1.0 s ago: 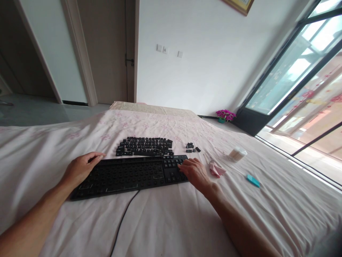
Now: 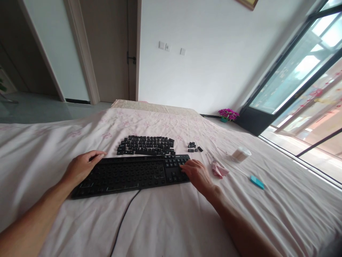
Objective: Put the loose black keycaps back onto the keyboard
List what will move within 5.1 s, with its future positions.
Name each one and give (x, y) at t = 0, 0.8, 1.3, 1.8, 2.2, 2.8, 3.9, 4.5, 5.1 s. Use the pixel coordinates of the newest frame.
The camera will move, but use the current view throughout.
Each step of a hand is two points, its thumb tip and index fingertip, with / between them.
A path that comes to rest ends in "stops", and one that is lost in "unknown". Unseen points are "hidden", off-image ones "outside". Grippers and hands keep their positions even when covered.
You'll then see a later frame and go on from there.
small black keycap: (191, 143) (191, 143) (191, 141) (191, 140) (191, 140) (185, 164) (185, 165) (185, 162) hidden
right hand: (182, 169)/(180, 169) (190, 163)/(182, 162) (194, 141)/(193, 141) (191, 143)/(191, 142) (191, 142)/(190, 142) (185, 168)/(184, 166) (192, 173)/(183, 166) (202, 149)/(197, 145) (196, 142)/(195, 142)

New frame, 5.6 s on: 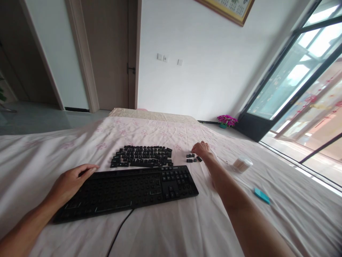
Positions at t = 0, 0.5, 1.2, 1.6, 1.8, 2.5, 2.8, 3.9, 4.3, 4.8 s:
small black keycap: (193, 151) (187, 160) (188, 179) (187, 180) (187, 179) (187, 179) (187, 179) hidden hidden hidden
small black keycap: (188, 156) (188, 156) (188, 156) (188, 156) (188, 156) (188, 156) (188, 156) (187, 155) (187, 155) (180, 167)
right hand: (192, 152)/(193, 151) (187, 161)/(186, 160) (188, 180)/(189, 184) (188, 182)/(192, 187) (187, 182)/(191, 186) (193, 186)/(188, 184) (195, 190)/(186, 186) (188, 155)/(188, 156) (187, 156)/(187, 157) (181, 170)/(179, 167)

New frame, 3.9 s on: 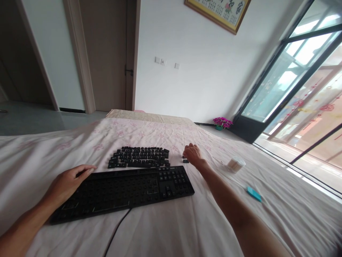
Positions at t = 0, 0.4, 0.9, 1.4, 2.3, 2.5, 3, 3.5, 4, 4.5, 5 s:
small black keycap: (184, 156) (184, 156) (177, 167) (177, 183) (176, 185) (176, 185) (176, 184) (176, 184) hidden hidden hidden
right hand: (185, 155)/(185, 156) (184, 157)/(184, 158) (178, 169)/(176, 167) (177, 188)/(177, 186) (177, 188)/(176, 187) (177, 189)/(176, 187) (179, 188)/(177, 187) (186, 196)/(173, 185) (193, 155)/(190, 155) (188, 156)/(187, 156) (186, 157)/(184, 156)

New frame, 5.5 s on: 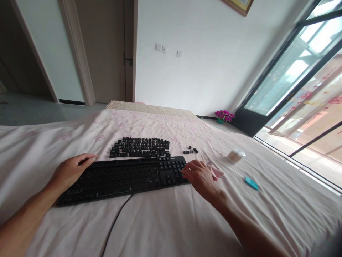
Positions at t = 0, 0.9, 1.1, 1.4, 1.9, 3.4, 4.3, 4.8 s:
small black keycap: (190, 148) (190, 148) (190, 148) (190, 148) (191, 147) (190, 145) (185, 171) (186, 172)
right hand: (183, 175)/(182, 176) (186, 179)/(180, 174) (191, 183)/(179, 174) (192, 164)/(182, 163) (191, 146)/(192, 147) (190, 146)/(190, 146) (186, 174)/(186, 173) (185, 175)/(189, 178)

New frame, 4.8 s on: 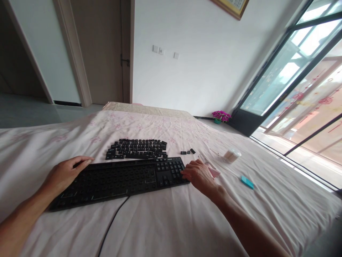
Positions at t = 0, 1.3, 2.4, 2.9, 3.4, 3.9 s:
left hand: (90, 161)/(91, 161) (90, 161)/(91, 160) (89, 161)/(92, 160) (84, 156)/(89, 156) unknown
right hand: (182, 176)/(185, 178) (185, 175)/(183, 177) (193, 175)/(184, 168) stops

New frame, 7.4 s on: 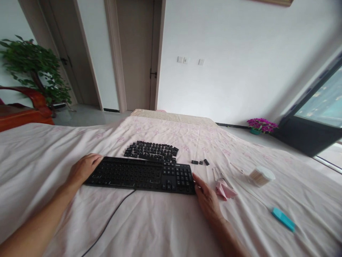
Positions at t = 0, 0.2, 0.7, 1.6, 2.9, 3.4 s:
wide black keycap: (194, 162) (194, 162) (194, 162) (193, 162) (179, 186) (179, 186)
right hand: (197, 186)/(193, 174) (195, 187)/(192, 174) (195, 178)/(192, 169) (195, 163)/(191, 161) (181, 190)/(174, 191) (181, 191)/(174, 191)

